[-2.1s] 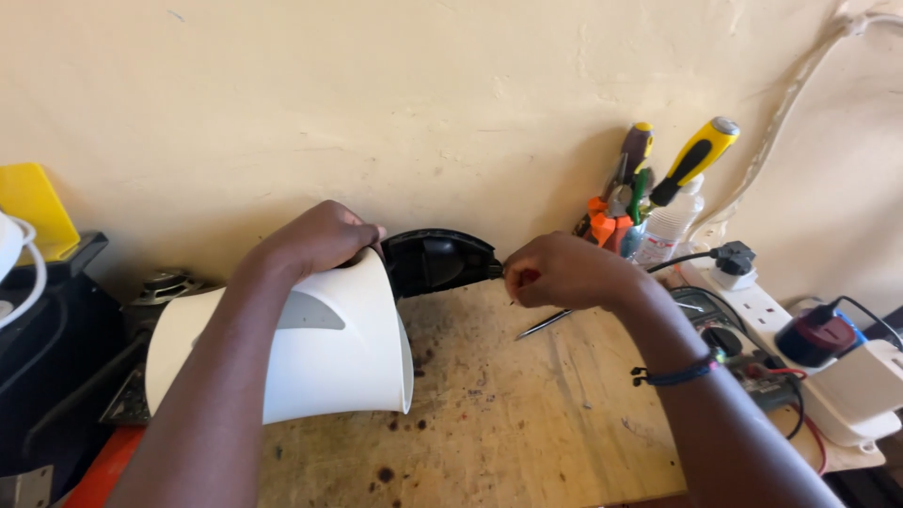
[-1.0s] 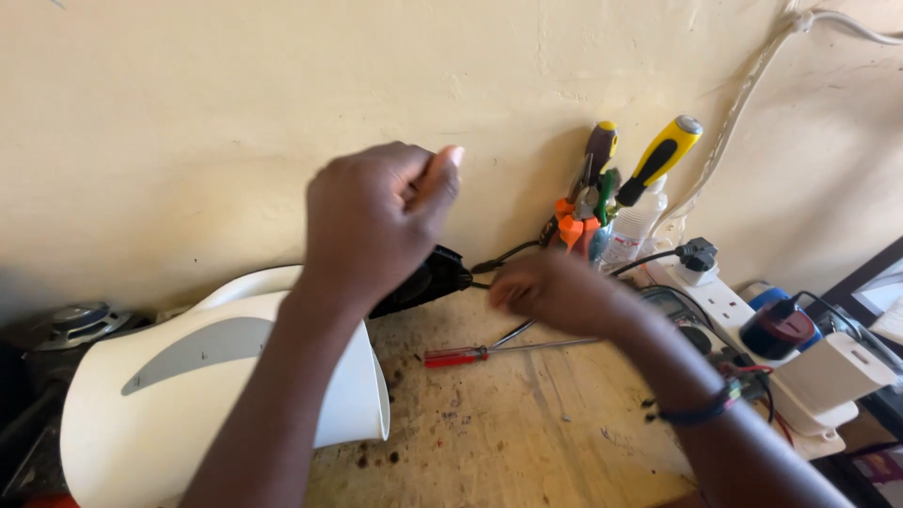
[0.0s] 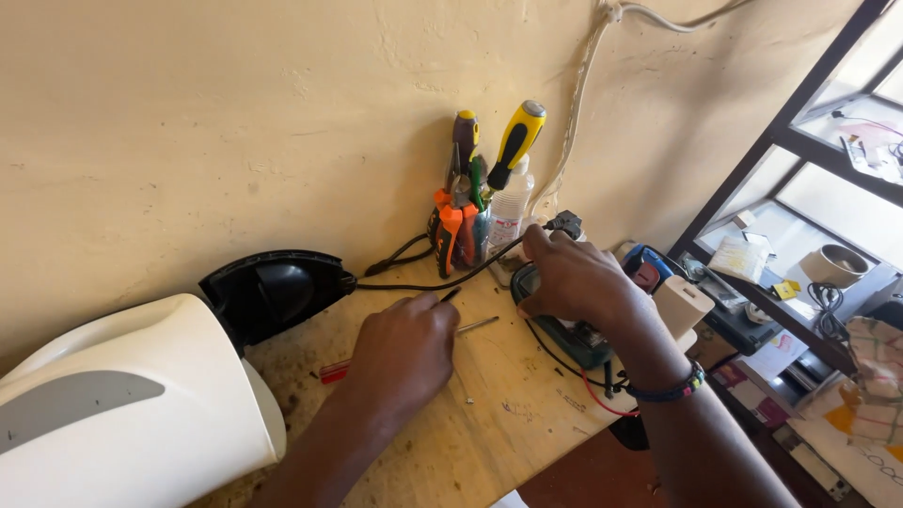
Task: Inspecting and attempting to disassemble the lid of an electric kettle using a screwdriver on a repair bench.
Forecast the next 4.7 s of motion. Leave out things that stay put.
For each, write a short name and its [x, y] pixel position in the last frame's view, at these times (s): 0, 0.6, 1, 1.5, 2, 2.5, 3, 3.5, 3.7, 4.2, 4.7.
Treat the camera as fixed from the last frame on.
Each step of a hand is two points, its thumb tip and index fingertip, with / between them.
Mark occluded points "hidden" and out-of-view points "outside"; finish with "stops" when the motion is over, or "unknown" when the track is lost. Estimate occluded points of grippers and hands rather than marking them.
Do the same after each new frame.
dark green multimeter with leads: [567, 327] [567, 327] [567, 327] [567, 327] [567, 327] [567, 327] hidden hidden hidden [532, 336] [561, 328]
left hand: [443, 333]/[447, 332] [553, 371]/[555, 369] [506, 365]/[528, 344] [491, 316]/[491, 308] [465, 281]/[470, 283] [457, 265]/[466, 259] [428, 250]/[440, 254] [451, 249]/[470, 258] [462, 266]/[470, 268] [426, 262]/[447, 275] [424, 257]/[447, 270]
right hand: [517, 315]/[530, 255] [446, 293]/[454, 288] [312, 348]/[322, 355] [309, 329]/[319, 327] [483, 279]/[495, 281] [469, 259]/[469, 257] [486, 275]/[494, 285] unknown

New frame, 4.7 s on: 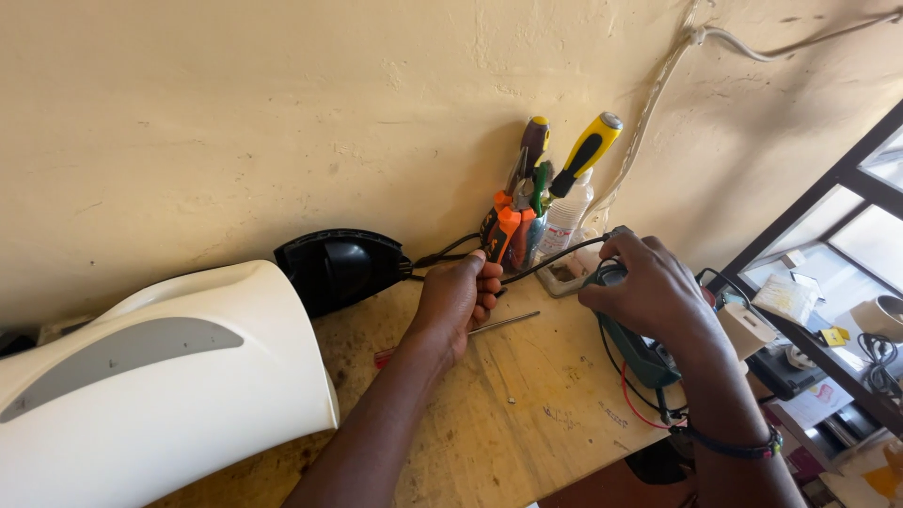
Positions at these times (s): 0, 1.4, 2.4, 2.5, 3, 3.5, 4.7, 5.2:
white electric kettle with black lid: [155, 388] [155, 388] [155, 388] [155, 388] [155, 388] [155, 388] [155, 388] [175, 392]
bunch of small screws: hidden hidden [472, 268] [461, 283] [455, 301] hidden hidden hidden
left hand: [480, 253]/[500, 269] [459, 239]/[494, 257] [414, 202]/[486, 217] [402, 194]/[479, 215] [350, 215]/[443, 214] [474, 274]/[470, 299] [502, 375]/[487, 364] [246, 264]/[241, 278]
right hand: [573, 291]/[601, 256] [576, 276]/[577, 280] [504, 287]/[488, 260] [473, 308]/[448, 272] [453, 308]/[417, 278] [57, 244]/[57, 239] [306, 179]/[282, 183] [447, 352]/[431, 330]

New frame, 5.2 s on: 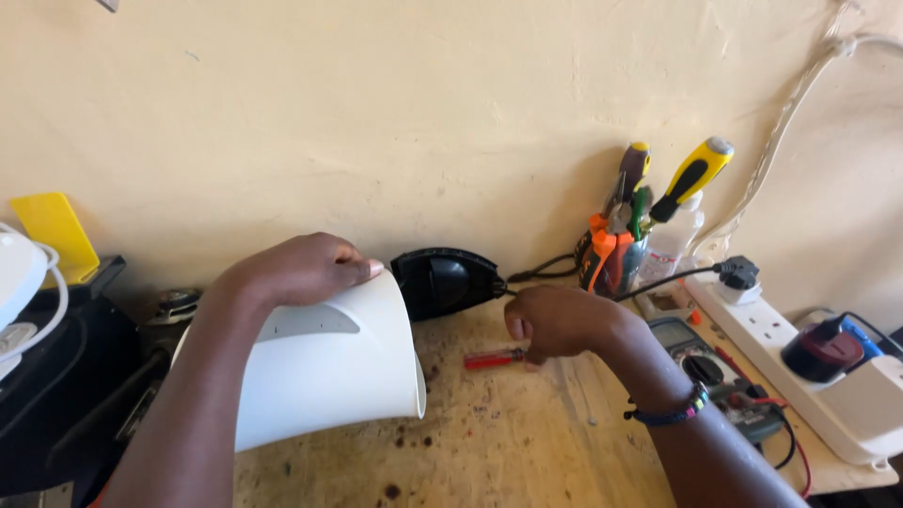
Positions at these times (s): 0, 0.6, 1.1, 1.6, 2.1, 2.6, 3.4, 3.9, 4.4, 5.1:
white electric kettle with black lid: [313, 360] [339, 359] [389, 288] [387, 301] [397, 307] [397, 285] [389, 283] [374, 289] [367, 292] [377, 282]
red-handled screwdriver: [516, 356] [558, 245] [576, 233] [562, 243] [556, 246] [539, 278] [519, 308] [526, 280] [517, 296] [480, 276]
left hand: [369, 271]/[366, 281] [409, 249]/[389, 263] [298, 192]/[327, 207] [278, 220]/[346, 174] [335, 208]/[370, 167] [366, 161]/[344, 170] [372, 178]/[350, 158] [298, 184]/[351, 181] [348, 203]/[351, 190] [342, 189]/[339, 187]
right hand: [532, 368]/[519, 345] [558, 248]/[553, 224] [573, 231]/[570, 210] [560, 242]/[551, 220] [554, 242]/[537, 220] [487, 313]/[482, 218] [458, 307]/[460, 222] [465, 290]/[451, 233] [470, 268]/[458, 217] [431, 254]/[422, 211]

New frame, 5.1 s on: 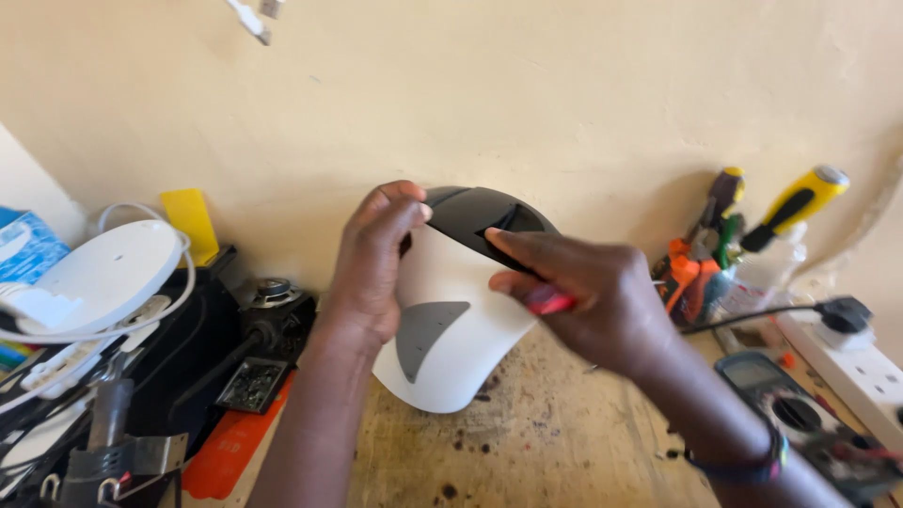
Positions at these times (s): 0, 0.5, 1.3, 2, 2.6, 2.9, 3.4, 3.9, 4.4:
white electric kettle with black lid: [454, 299] [465, 310] [462, 309] [464, 287] [458, 277] [457, 274] [450, 277] [448, 277] [463, 280]
red-handled screwdriver: [550, 302] [602, 295] [610, 278] [626, 289] [629, 288] [656, 255] [618, 246] [582, 270] [592, 280]
left hand: [423, 209]/[419, 206] [422, 228]/[422, 191] [425, 234]/[411, 200] [377, 295]/[370, 265] [371, 298]/[337, 254] [385, 297]/[390, 247] [384, 265]/[396, 235] [363, 263]/[411, 207] [494, 247]/[453, 210]
right hand: [504, 276]/[500, 235] [552, 234]/[545, 243] [582, 217]/[555, 220] [601, 272]/[546, 254] [597, 268]/[549, 249] [606, 228]/[582, 220] [558, 264]/[564, 228] [546, 285]/[536, 218] [552, 276]/[525, 230]

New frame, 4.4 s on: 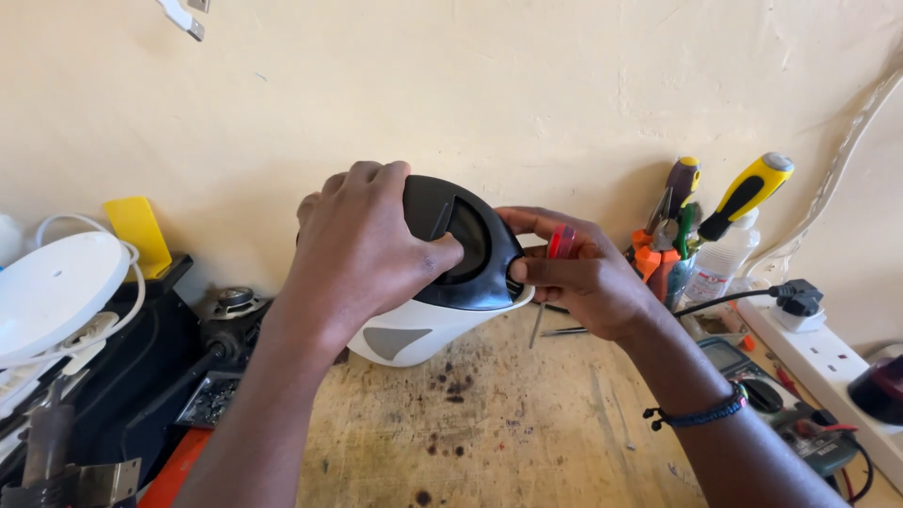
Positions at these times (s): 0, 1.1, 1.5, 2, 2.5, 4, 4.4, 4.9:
white electric kettle with black lid: [423, 275] [444, 342] [434, 295] [417, 274] [418, 311] [416, 286] [411, 325] [385, 348]
red-handled screwdriver: [553, 268] [555, 317] [565, 289] [555, 244] [560, 251] [624, 150] [537, 265] [502, 263]
left hand: [452, 240]/[410, 204] [439, 314]/[452, 226] [444, 300]/[413, 202] [379, 234]/[361, 180] [360, 230]/[358, 169] [275, 265]/[242, 276] [296, 321]/[290, 325] [371, 365]/[353, 414]
right hand: [512, 266]/[486, 221] [546, 390]/[480, 262] [547, 335]/[480, 264] [512, 284]/[498, 212] [511, 239]/[527, 265] [591, 136]/[577, 140] [504, 274]/[488, 267] [488, 282]/[482, 276]

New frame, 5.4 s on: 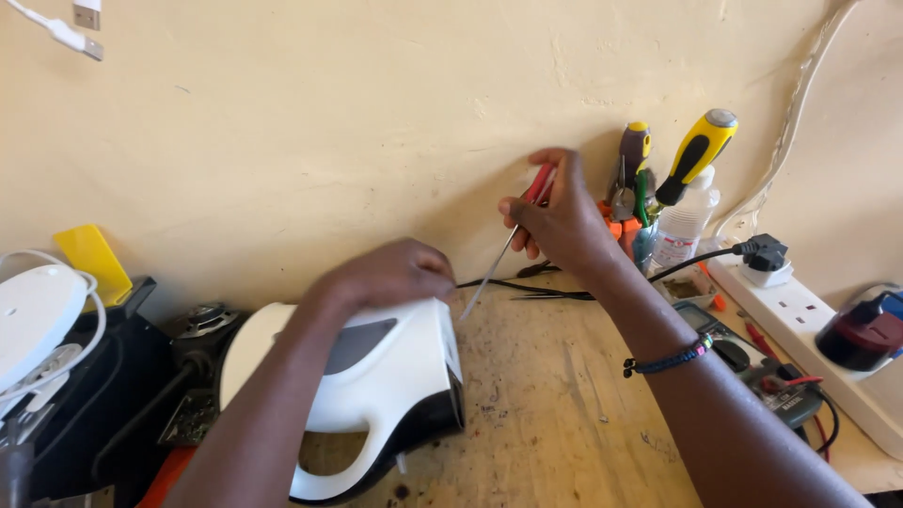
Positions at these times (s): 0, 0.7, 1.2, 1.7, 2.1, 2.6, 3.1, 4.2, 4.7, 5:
white electric kettle with black lid: [353, 388] [326, 360] [324, 362] [318, 372] [316, 363] [319, 361] [318, 364] [313, 363] stops
red-handled screwdriver: [519, 223] [513, 264] [514, 264] [508, 281] [508, 285] [511, 283] [510, 278] [515, 265] [516, 295] [517, 311]
left hand: [456, 300]/[455, 298] [400, 260]/[397, 268] [399, 265]/[396, 272] [402, 273]/[397, 279] [385, 264]/[387, 266] [379, 263]/[382, 263] [382, 261]/[380, 263] [386, 257]/[380, 260] [383, 260]/[381, 268] [385, 261]/[381, 271]
right hand: [503, 205]/[531, 165] [525, 239]/[550, 235] [523, 232]/[547, 234] [530, 255]/[530, 259] [528, 248]/[518, 256] [538, 238]/[524, 251] [534, 266]/[531, 242] [541, 247]/[546, 233] [428, 288]/[401, 294] [397, 331]/[402, 333]

